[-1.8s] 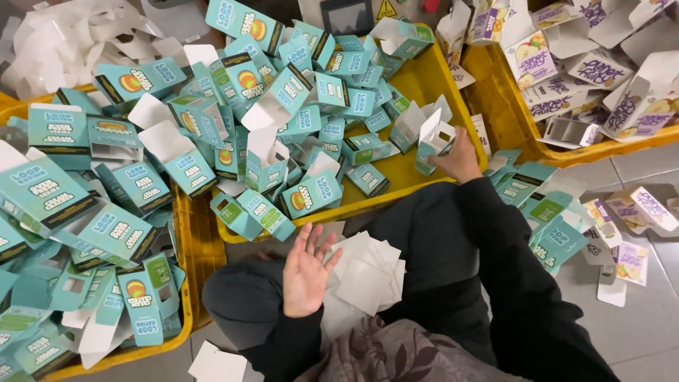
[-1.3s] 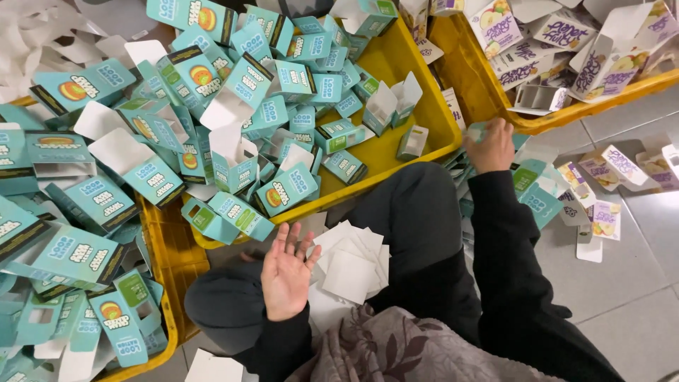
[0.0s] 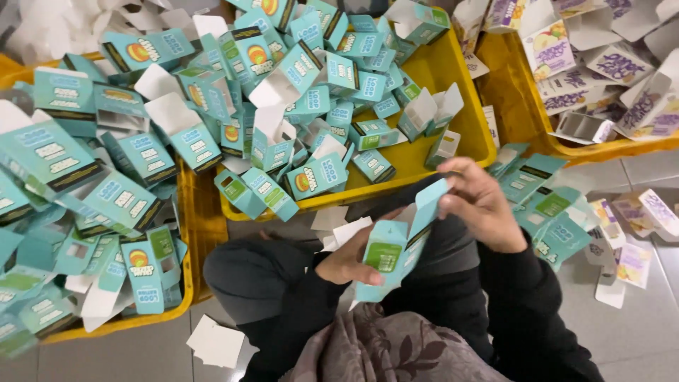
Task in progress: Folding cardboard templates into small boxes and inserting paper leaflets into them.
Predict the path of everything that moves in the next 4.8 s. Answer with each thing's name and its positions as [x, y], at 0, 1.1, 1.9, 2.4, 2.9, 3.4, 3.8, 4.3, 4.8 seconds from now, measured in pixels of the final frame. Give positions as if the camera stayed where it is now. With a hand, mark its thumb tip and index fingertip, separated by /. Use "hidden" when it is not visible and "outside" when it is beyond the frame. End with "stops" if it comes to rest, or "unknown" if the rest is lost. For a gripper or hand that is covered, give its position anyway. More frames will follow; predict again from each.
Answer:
teal cardboard box: [399, 244] [361, 257] [365, 246] [362, 246] [359, 247] [335, 233] [295, 220] [300, 210] [300, 226]
white paper leaflet: hidden hidden hidden hidden hidden hidden [356, 267] [351, 276] [451, 172]
left hand: [379, 286]/[398, 206] [366, 235]/[351, 226] [388, 256]/[330, 207] [383, 260]/[322, 209] [379, 262]/[317, 209] [362, 238]/[305, 191] [272, 201]/[301, 200] [279, 200]/[311, 203] [278, 215]/[317, 204]
right hand: [442, 200]/[442, 163] [372, 227]/[375, 230] [372, 214]/[363, 203] [369, 218]/[356, 208] [364, 235]/[348, 213] [378, 202]/[377, 161] [364, 290]/[349, 245] [360, 302]/[347, 263] [458, 187]/[458, 191]

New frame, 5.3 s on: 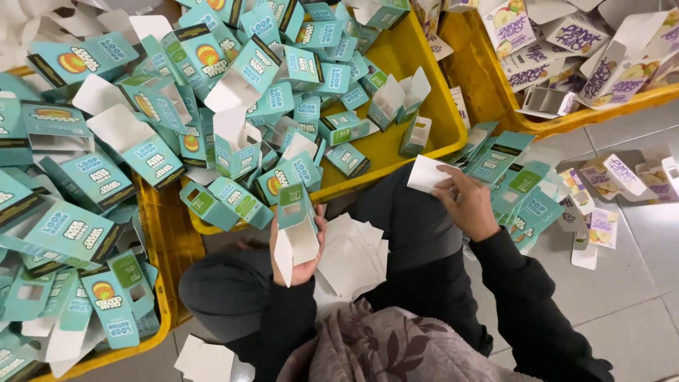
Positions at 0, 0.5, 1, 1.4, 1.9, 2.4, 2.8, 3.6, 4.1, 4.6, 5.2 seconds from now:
teal cardboard box: [296, 226] [310, 208] [336, 196] [330, 198] [314, 200] [312, 203] [310, 203] [322, 204] [402, 52] [391, 30] [391, 30]
white paper leaflet: [430, 175] [427, 183] [375, 207] [332, 211] hidden hidden hidden hidden hidden hidden hidden
teal cardboard box: hidden hidden hidden hidden hidden hidden hidden hidden hidden [511, 142] [522, 154]
left hand: [275, 209]/[312, 204] [290, 205]/[310, 200] [307, 197]/[329, 197] [302, 198]/[321, 200] [290, 199]/[310, 198] [289, 195]/[313, 197] [285, 198]/[309, 203] [294, 200]/[312, 203] [280, 219]/[294, 208] [286, 213]/[298, 206] [302, 212]/[315, 204]
right hand: [434, 191]/[439, 166] [430, 192]/[434, 179] [394, 209]/[372, 208] [329, 214]/[327, 219] [320, 205]/[316, 206] [308, 215]/[308, 221] [309, 216]/[301, 221] [325, 234]/[326, 221] [400, 55]/[414, 45] [454, 139]/[473, 129] [518, 168]/[540, 166]

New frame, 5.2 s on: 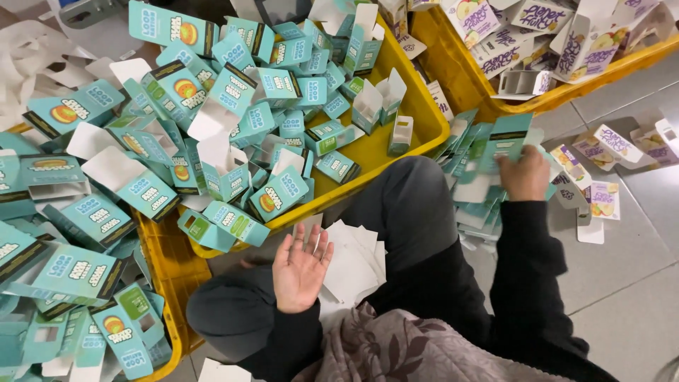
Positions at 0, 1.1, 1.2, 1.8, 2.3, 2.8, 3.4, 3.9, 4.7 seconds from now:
teal cardboard box: [501, 146] [297, 228] [298, 229] [299, 245] [309, 259] [309, 281] [310, 264] [319, 261] [311, 265]
left hand: [287, 235]/[301, 225] [303, 232]/[301, 236] [305, 232]/[302, 232] [316, 244]/[269, 218] [299, 259]/[274, 220] [297, 272]/[294, 247] [347, 272]/[268, 221] [351, 277]/[285, 222] [344, 282]/[270, 228]
right hand: [499, 160]/[521, 155] [340, 235]/[332, 197] [335, 239]/[331, 195] [335, 246]/[334, 192] [334, 241]/[323, 194] [327, 255]/[322, 242] [325, 238]/[319, 217] [332, 222]/[323, 215] [321, 248]/[310, 230]

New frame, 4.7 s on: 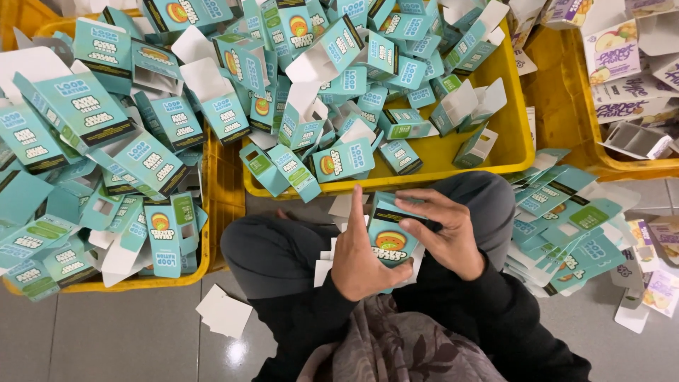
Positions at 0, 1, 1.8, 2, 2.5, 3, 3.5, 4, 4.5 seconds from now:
teal cardboard box: [394, 235] [360, 181] [368, 180] [367, 179] [356, 177] [373, 184] [372, 187] [380, 193] [381, 195]
white paper leaflet: hidden [375, 255] [379, 258] [392, 241] [416, 202] [393, 202] hidden hidden hidden
left hand: [409, 263]/[357, 187] [341, 166]/[368, 175] [352, 163]/[377, 171] [351, 164]/[376, 170] [341, 161]/[366, 165] [349, 170]/[370, 173] [352, 162]/[368, 164] [356, 171]/[372, 178] [356, 175]/[376, 181]
right hand: [400, 224]/[398, 203] [384, 275]/[369, 234] [385, 279]/[372, 245] [385, 261]/[386, 231] [432, 201]/[411, 201] [383, 207]/[378, 196] [387, 220]/[371, 192] [382, 218]/[386, 227] [382, 225]/[383, 229]

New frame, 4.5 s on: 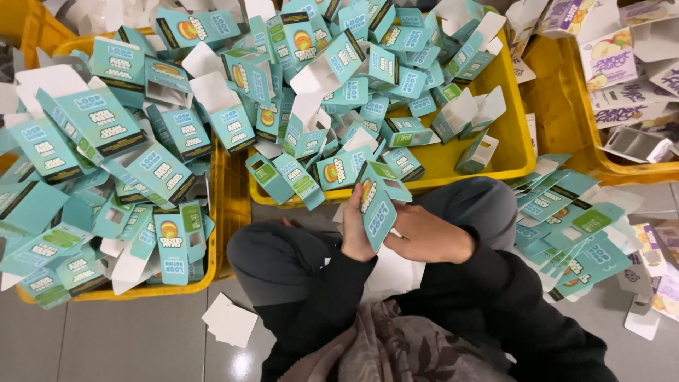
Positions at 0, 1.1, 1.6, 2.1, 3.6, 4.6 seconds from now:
teal cardboard box: [381, 202] [446, 153] stops
teal cardboard box: [552, 199] [552, 199] [557, 192] [612, 181] [388, 217] [390, 245]
left hand: [356, 182]/[375, 188] [316, 212]/[325, 195] [345, 213]/[354, 199] [362, 218]/[372, 196] [381, 217]/[381, 206] [380, 226]/[379, 216]
right hand: [381, 230]/[383, 234] [475, 178]/[482, 169] [551, 203]/[561, 210] [630, 217]/[639, 211] [401, 219]/[419, 167] [403, 225]/[408, 213]

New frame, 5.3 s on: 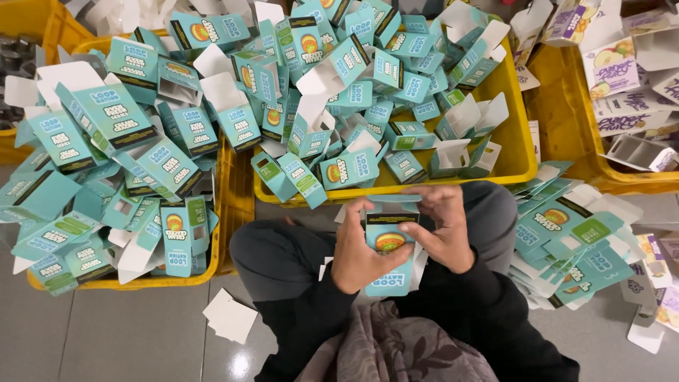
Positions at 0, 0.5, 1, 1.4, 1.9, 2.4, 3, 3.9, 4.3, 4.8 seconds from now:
teal cardboard box: [390, 243] [392, 240] [398, 241] [394, 240] [399, 246] [341, 195] [344, 196] [356, 201] [363, 200] [355, 196]
white paper leaflet: hidden hidden hidden hidden hidden [389, 255] [390, 257] [384, 210] [372, 205] hidden
left hand: [409, 250]/[370, 203] [416, 251]/[350, 191] [419, 258]/[352, 195] [416, 258]/[347, 196] [417, 266]/[358, 195] [323, 178]/[351, 181] [328, 177]/[354, 182] [337, 184]/[359, 187] [338, 183]/[365, 185] [334, 179]/[359, 183]
right hand: [400, 225]/[427, 203] [416, 207]/[407, 201] [412, 209]/[403, 200] [404, 227]/[396, 206] [394, 229]/[385, 212] [396, 260]/[388, 233] [397, 281]/[384, 236] [383, 215]/[378, 197] [367, 209]/[357, 204] [363, 224]/[354, 205]

